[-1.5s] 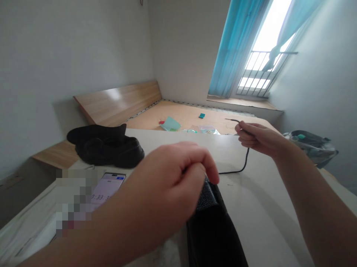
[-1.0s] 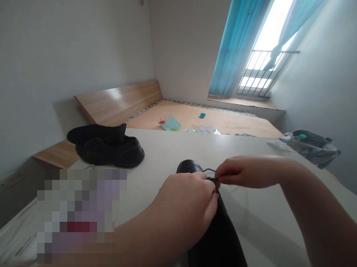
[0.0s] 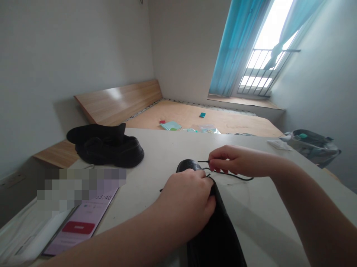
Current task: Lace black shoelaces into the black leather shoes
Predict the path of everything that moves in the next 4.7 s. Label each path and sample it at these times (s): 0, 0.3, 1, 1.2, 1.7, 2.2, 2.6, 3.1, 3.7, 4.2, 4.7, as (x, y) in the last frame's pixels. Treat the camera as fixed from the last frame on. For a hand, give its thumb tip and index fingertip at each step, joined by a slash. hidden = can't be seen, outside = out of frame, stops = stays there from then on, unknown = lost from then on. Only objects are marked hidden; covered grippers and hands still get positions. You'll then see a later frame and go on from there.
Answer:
black shoelace: (226, 174) (226, 174) (210, 170) (210, 170) (211, 170) (208, 169) (207, 169) (205, 168) stops
left hand: (211, 195)/(209, 197) (211, 194)/(210, 195) (211, 192)/(208, 195) (210, 192)/(209, 195) (211, 192)/(209, 195) (212, 191)/(212, 192) (210, 187)/(209, 185) (208, 189)/(209, 190) (206, 185)/(207, 186) (205, 185)/(205, 184) (204, 186)/(204, 189)
right hand: (209, 166)/(214, 175) (208, 164)/(212, 173) (225, 189)/(232, 192) (226, 190)/(228, 192) (224, 187)/(225, 190) (222, 185)/(227, 190) (216, 185)/(221, 188) (217, 186)/(221, 186) (220, 184)/(222, 188) (220, 184)/(221, 188) (216, 186)/(219, 188)

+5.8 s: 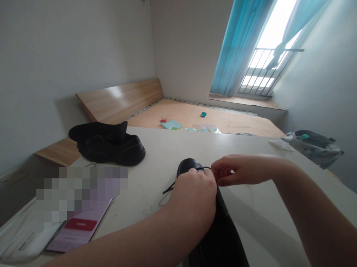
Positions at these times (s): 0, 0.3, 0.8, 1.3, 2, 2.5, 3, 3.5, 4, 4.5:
black shoelace: (206, 168) (206, 168) (206, 168) (215, 175) (219, 176) (215, 176) (192, 183) (191, 182) (191, 184) (208, 169)
left hand: (205, 185)/(207, 187) (208, 185)/(206, 186) (210, 187)/(209, 189) (213, 178)/(210, 187) (217, 147)/(210, 168) (177, 169)/(180, 174) (178, 184)/(175, 194) (179, 182)/(178, 193) (178, 181)/(184, 182) (196, 155)/(194, 149)
right hand: (219, 184)/(220, 185) (219, 184)/(223, 185) (218, 183)/(221, 184) (216, 181)/(221, 182) (217, 140)/(227, 160) (206, 148)/(215, 160) (196, 177)/(199, 184) (195, 183)/(193, 188) (195, 184)/(198, 187) (190, 149)/(195, 156)

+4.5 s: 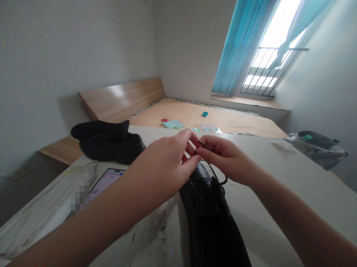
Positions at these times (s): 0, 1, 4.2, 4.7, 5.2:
black shoelace: (212, 169) (212, 167) hidden (259, 155) (251, 155)
left hand: (199, 155)/(197, 149) (210, 143)/(210, 149) (222, 213)/(205, 189) (222, 214)/(212, 186) (234, 179)/(222, 179)
right hand: (194, 148)/(199, 156) (207, 145)/(202, 158) unknown

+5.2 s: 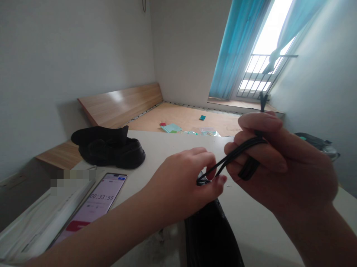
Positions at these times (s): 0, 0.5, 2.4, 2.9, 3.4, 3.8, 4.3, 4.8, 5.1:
black shoelace: (231, 156) (233, 154) (245, 141) (240, 139) (235, 129) (247, 137) (223, 141) (218, 158) (210, 163)
left hand: (222, 178)/(212, 179) (217, 165)/(210, 172) (217, 142)/(211, 183) (207, 130)/(197, 177) (191, 115)/(196, 151) (210, 132)/(251, 131) (198, 113)/(200, 177) (210, 160)/(205, 185) (197, 145)/(194, 170)
right hand: (254, 113)/(276, 132) (251, 112)/(267, 132) unknown

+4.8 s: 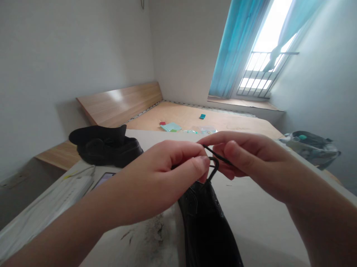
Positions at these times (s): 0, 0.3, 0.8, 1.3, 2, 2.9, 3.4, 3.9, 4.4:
black shoelace: (215, 157) (207, 162) (192, 123) (186, 161) (182, 182) stops
left hand: (206, 160)/(201, 185) (193, 144)/(190, 171) (166, 114)/(169, 138) (179, 156)/(164, 173) (167, 186)/(162, 198) (170, 185)/(165, 195) (174, 189)/(169, 200) (175, 183)/(171, 195) (178, 186)/(169, 197)
right hand: (217, 145)/(196, 155) (201, 168)/(206, 175) (213, 130)/(203, 143) (187, 164)/(187, 173) (191, 191)/(201, 197) (190, 191)/(201, 199) (189, 189)/(198, 199) stops

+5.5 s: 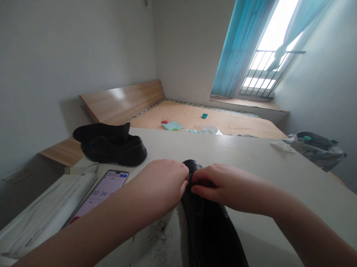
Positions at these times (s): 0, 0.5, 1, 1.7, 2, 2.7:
left hand: (187, 181)/(181, 190) (184, 180)/(179, 189) (182, 184)/(174, 197) (181, 186)/(175, 198) (182, 184)/(177, 197) (185, 181)/(177, 191)
right hand: (195, 190)/(205, 198) (194, 189)/(206, 197) (194, 189)/(203, 197) (194, 188)/(211, 200) (194, 188)/(210, 199) (199, 190)/(213, 199)

